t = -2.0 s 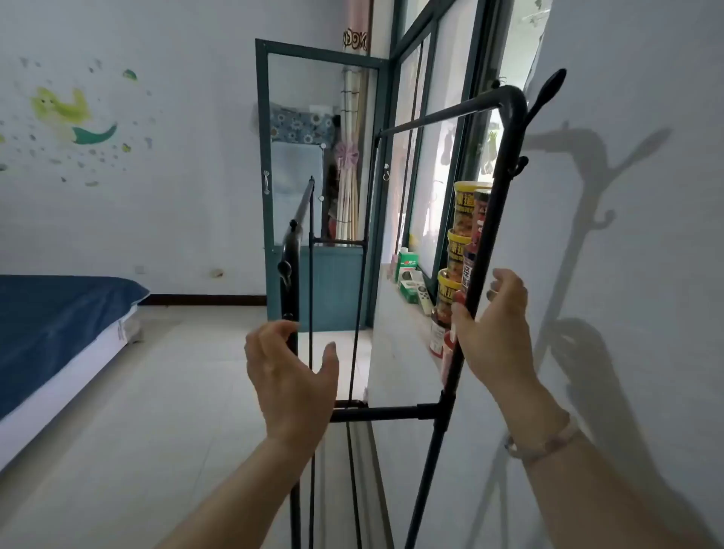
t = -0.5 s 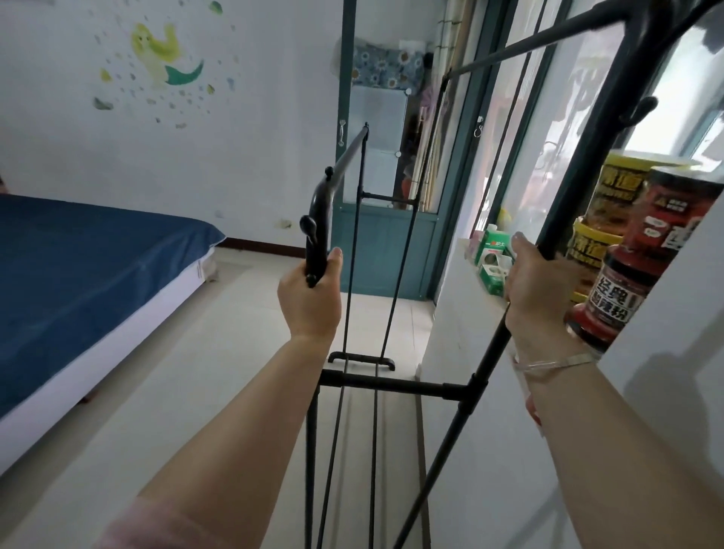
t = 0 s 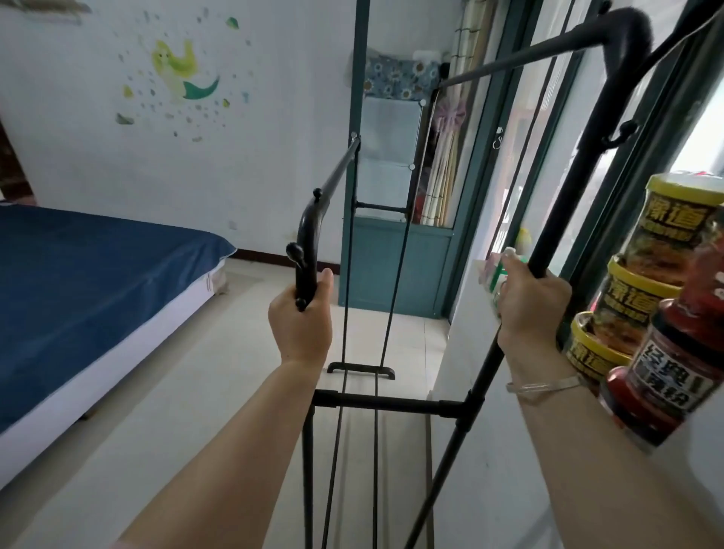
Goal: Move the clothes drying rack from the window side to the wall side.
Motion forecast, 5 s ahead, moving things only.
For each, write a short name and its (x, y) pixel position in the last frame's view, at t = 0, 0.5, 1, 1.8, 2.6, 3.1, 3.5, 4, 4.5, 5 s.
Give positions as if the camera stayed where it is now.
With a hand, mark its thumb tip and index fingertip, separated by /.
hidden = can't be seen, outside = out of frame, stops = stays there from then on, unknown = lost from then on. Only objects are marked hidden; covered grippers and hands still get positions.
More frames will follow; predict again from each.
black metal clothes drying rack: (339, 170) (372, 165) (341, 146) (325, 131) (321, 126) (296, 120) (299, 117) (314, 118) (308, 116) (298, 113)
left hand: (327, 270)/(328, 308) (342, 246)/(342, 280) (321, 222)/(320, 247) (316, 197)/(317, 217) (314, 181)/(309, 201) (293, 171)/(290, 188) (296, 166)/(298, 180) (313, 160)/(316, 171) (308, 155)/(311, 166) (301, 148)/(305, 156)
right hand: (503, 250)/(497, 271) (491, 228)/(498, 256) (444, 208)/(453, 228) (413, 183)/(421, 204) (393, 167)/(399, 179) (366, 160)/(374, 170) (362, 155)/(371, 166) (367, 149)/(376, 157) (357, 143)/(366, 151) (345, 140)/(353, 146)

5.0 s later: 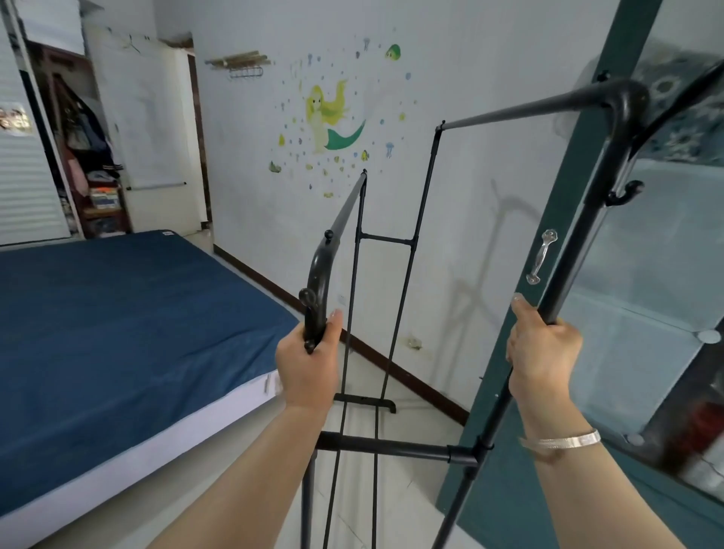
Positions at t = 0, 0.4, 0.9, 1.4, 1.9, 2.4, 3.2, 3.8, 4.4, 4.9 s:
black metal clothes drying rack: (351, 203) (369, 198) (370, 193) (354, 185) (337, 179) (329, 175) (307, 169) (302, 166) (322, 168) (326, 169)
left hand: (338, 311)/(342, 342) (399, 284)/(404, 312) (422, 267)/(428, 294) (393, 247)/(401, 268) (371, 231)/(375, 250) (368, 219)/(372, 235) (344, 203)/(347, 216) (349, 197)/(354, 207) (389, 194)/(392, 198) (403, 200)/(392, 194)
right hand: (513, 297)/(536, 329) (527, 263)/(544, 285) (527, 246)/(538, 265) (485, 228)/(497, 244) (451, 215)/(463, 229) (435, 204)/(445, 215) (400, 190)/(408, 200) (393, 183)/(401, 191) (418, 178)/(420, 188) (406, 172)/(409, 162)

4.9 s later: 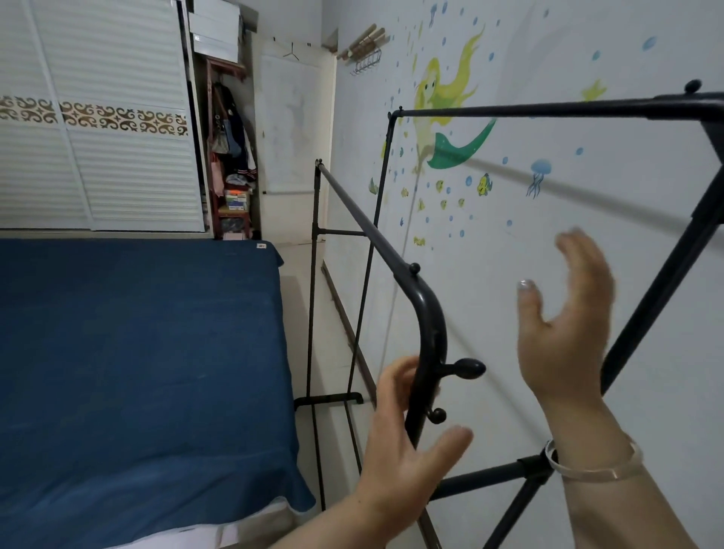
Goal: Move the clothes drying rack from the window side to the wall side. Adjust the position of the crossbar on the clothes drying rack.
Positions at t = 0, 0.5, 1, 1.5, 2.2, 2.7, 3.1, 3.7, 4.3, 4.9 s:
black metal clothes drying rack: (358, 214) (358, 214) (358, 214) (377, 217) (408, 232) (461, 256) (461, 256) (453, 247) (450, 246) (423, 227)
left hand: (469, 419)/(438, 359) (412, 258)/(411, 207) (386, 271)/(425, 248) (418, 276)/(409, 264) (484, 296)/(512, 244) (363, 179)/(361, 140) (333, 174)/(341, 162) (350, 183)/(360, 184) (361, 198)/(380, 185) (409, 244)/(431, 236)
right hand: (531, 280)/(555, 242) (398, 228)/(427, 140) (381, 282)/(438, 223) (411, 285)/(448, 303) (454, 267)/(521, 243) (328, 177)/(356, 146) (330, 184)/(343, 165) (355, 185)/(364, 187) (365, 197)/(384, 180) (453, 298)/(489, 269)

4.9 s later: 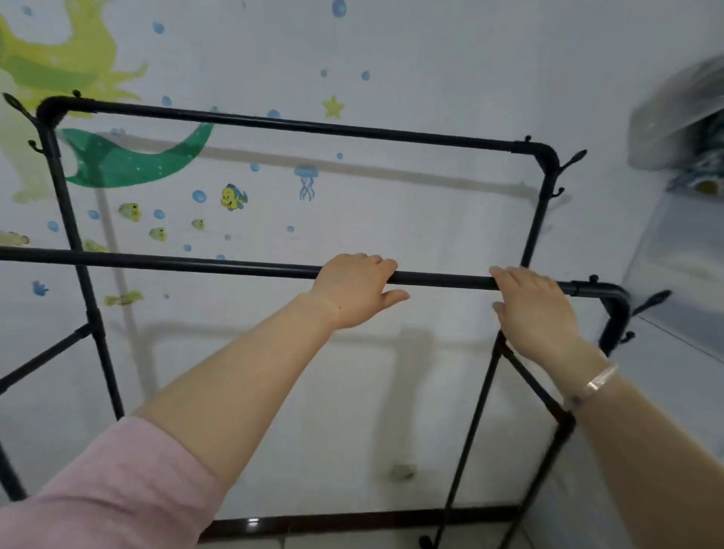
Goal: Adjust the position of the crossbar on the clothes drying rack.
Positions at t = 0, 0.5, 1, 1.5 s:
black metal clothes drying rack: (271, 271) (285, 263) (285, 258) (272, 262)
left hand: (405, 288)/(386, 270) (419, 271)/(387, 273) (416, 266)/(384, 267) (409, 268)/(380, 237)
right hand: (497, 300)/(495, 267) (537, 274)/(508, 262) (523, 280)/(506, 258) (481, 280)/(500, 245)

